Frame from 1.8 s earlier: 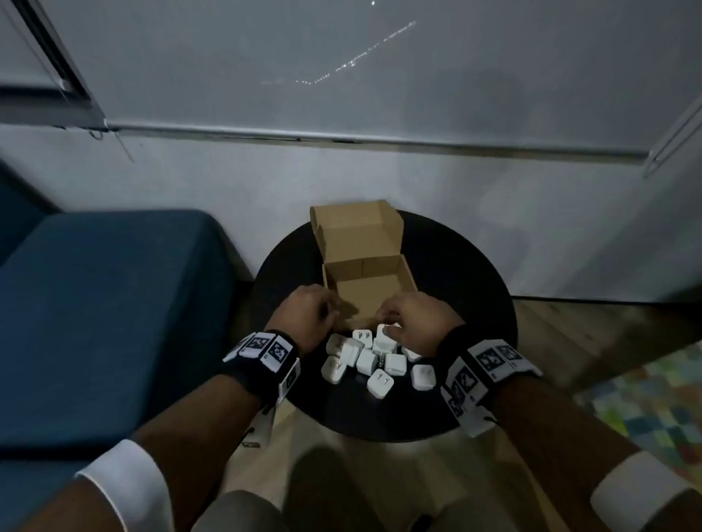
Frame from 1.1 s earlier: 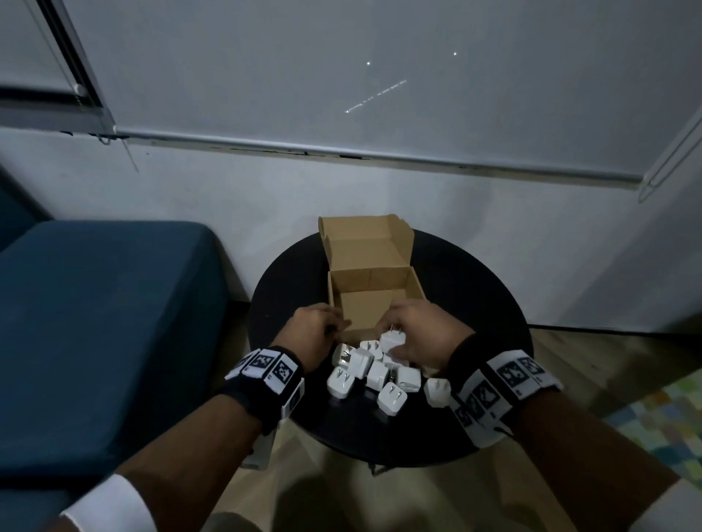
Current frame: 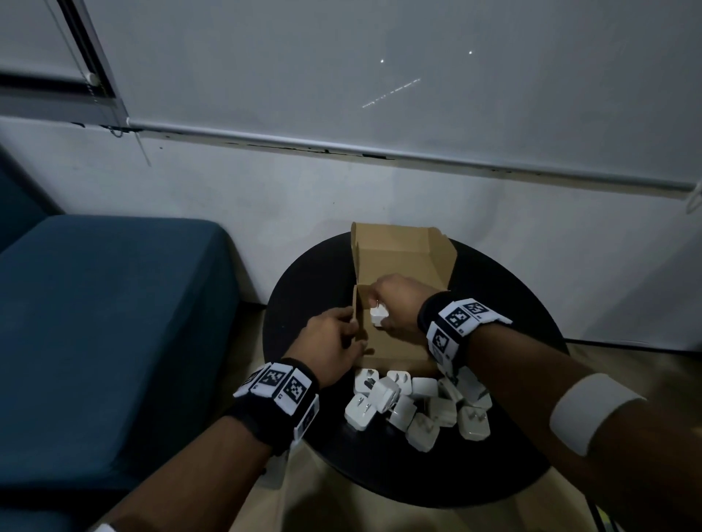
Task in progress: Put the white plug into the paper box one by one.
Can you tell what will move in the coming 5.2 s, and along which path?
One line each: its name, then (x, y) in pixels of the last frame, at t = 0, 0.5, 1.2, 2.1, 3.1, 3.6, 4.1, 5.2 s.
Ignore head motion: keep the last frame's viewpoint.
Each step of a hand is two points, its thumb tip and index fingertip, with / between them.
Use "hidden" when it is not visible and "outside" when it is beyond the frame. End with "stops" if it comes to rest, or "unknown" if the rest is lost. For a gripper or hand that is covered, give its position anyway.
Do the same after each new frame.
white plug: (380, 315) (367, 318) stops
white plug: (384, 394) (384, 394) (384, 394) (381, 397) (398, 311) (390, 331) (390, 326) (384, 315)
right hand: (381, 324)/(374, 309) (379, 328)/(363, 314) (383, 331)/(378, 326) (378, 414)/(373, 385) (394, 330)/(394, 304) (395, 348)/(395, 325) (417, 345)/(406, 338) (376, 369)/(371, 377)

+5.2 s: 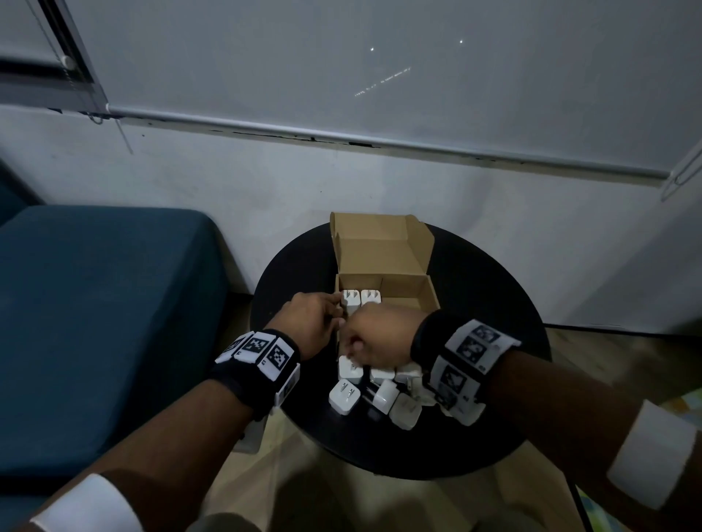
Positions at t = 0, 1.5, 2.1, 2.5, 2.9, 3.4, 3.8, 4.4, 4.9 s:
white plug: (350, 367) (388, 313) (386, 305) stops
white plug: (382, 374) (382, 374) (382, 374) (382, 374) (382, 374) (379, 370) (413, 299) (405, 306) (405, 303)
left hand: (340, 322)/(345, 322) (340, 324)/(344, 320) (340, 325)/(343, 320) (340, 325)/(344, 320) (342, 327)/(346, 317) (341, 327)/(341, 315) (351, 324)/(354, 314) (356, 327)/(354, 311) (358, 324)/(357, 307)
right hand: (360, 350)/(355, 359) (399, 312)/(388, 307) (402, 300)/(396, 306) (387, 301)/(378, 299) (378, 354)/(387, 363) (380, 357)/(388, 365) (424, 288)/(422, 300) (408, 299)/(413, 304) (407, 292)/(401, 284)

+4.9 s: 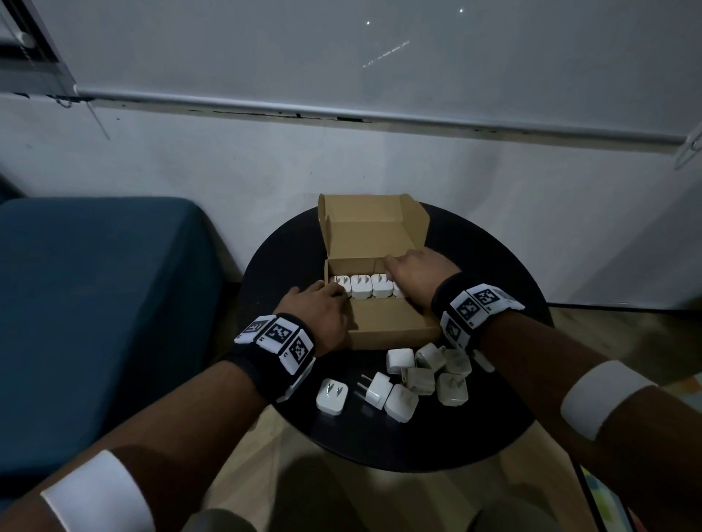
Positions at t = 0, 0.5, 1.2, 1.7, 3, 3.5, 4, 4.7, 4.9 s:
white plug: (400, 360) (400, 360) (380, 361) (366, 293) (342, 305) stops
white plug: (331, 396) (331, 396) (331, 396) (331, 396) (331, 396) (331, 396) (334, 389) (372, 314) (371, 311)
left hand: (348, 313)/(349, 294) (343, 311)/(334, 276) (347, 334)/(334, 281) (344, 324)/(333, 282) (345, 326)/(336, 293) (340, 315)/(335, 292) (339, 318)/(331, 293) stops
right hand: (401, 276)/(395, 268) (385, 333)/(390, 337) (381, 371)/(377, 349) (368, 305)/(351, 285) (360, 314)/(355, 318) (330, 376)/(340, 373) (330, 403)/(310, 374) (378, 320)/(366, 305) (377, 319)/(363, 302)

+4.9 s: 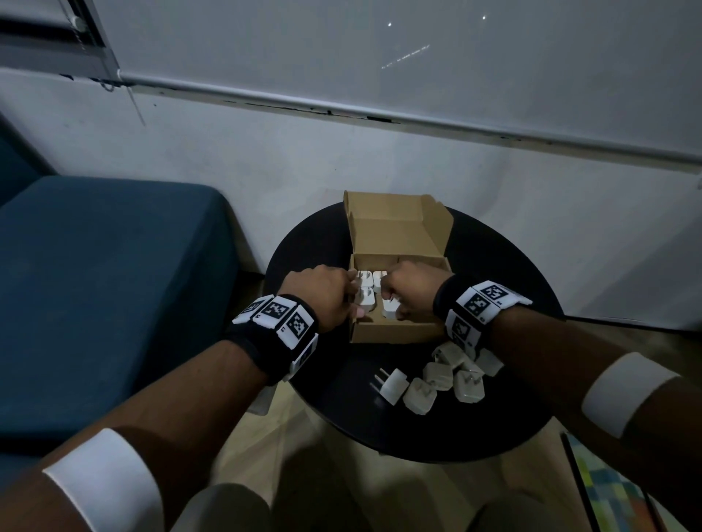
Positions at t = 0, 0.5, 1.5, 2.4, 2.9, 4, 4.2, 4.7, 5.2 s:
white plug: (394, 386) (394, 386) (388, 387) (415, 284) (409, 301) stops
right hand: (398, 314)/(385, 297) (392, 308)/(378, 282) (379, 411)/(364, 364) (406, 299)/(417, 287) (399, 318)/(416, 301) (411, 309)/(405, 283) (420, 303)/(412, 289) (461, 362)/(426, 343) (448, 358)/(428, 331)

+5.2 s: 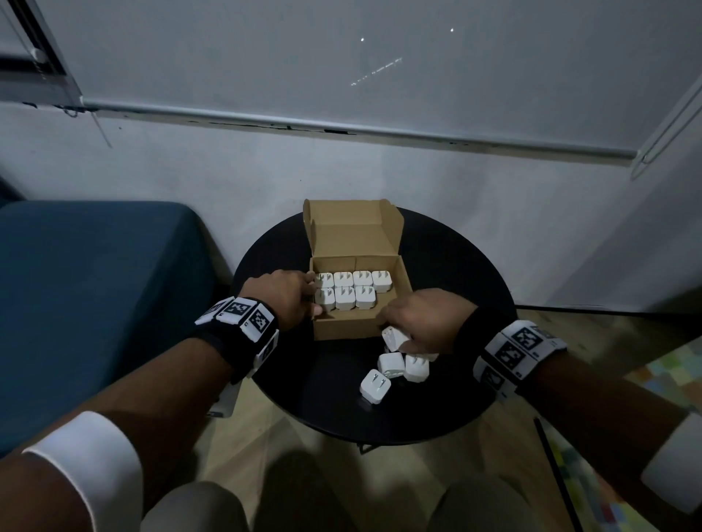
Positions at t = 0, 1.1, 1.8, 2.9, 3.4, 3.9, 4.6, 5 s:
white plug: (394, 338) (379, 296) hidden hidden hidden hidden (386, 295) (386, 295)
white plug: (392, 364) (392, 364) (392, 364) (348, 296) (330, 304) (325, 311) stops
right hand: (398, 346)/(381, 323) (382, 297)/(356, 263) (369, 295)/(361, 282) (346, 315)/(336, 282) (336, 313)/(327, 294) (325, 312)/(321, 311) (353, 369)/(351, 352) (369, 404)/(360, 377)

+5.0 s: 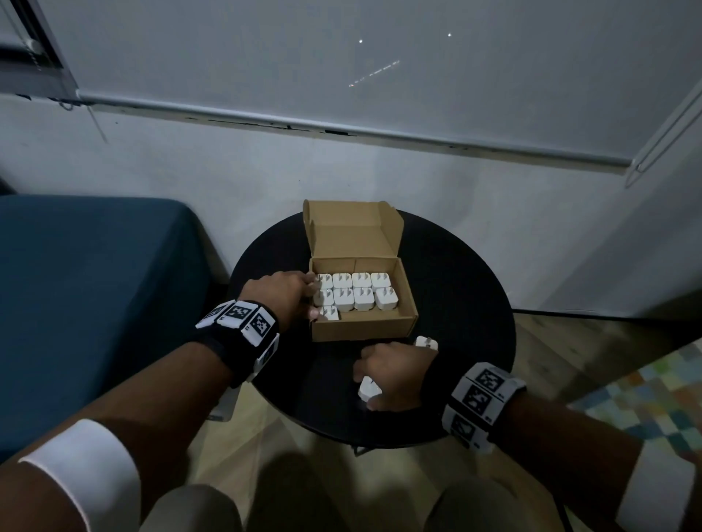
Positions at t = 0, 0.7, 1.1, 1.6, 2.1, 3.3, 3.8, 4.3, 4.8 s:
white plug: (370, 388) (352, 296) (354, 306) (346, 310) stops
white plug: (410, 370) (410, 370) (410, 370) (410, 370) (410, 370) (379, 288) (366, 310) (362, 310) (369, 311)
right hand: (367, 407)/(358, 379) (350, 308)/(339, 283) (355, 316)/(347, 300) (354, 310)/(342, 305) (372, 307)/(370, 300) (373, 304)/(373, 277) (365, 316)/(366, 303) (370, 309)/(358, 310) (393, 304)/(395, 310)

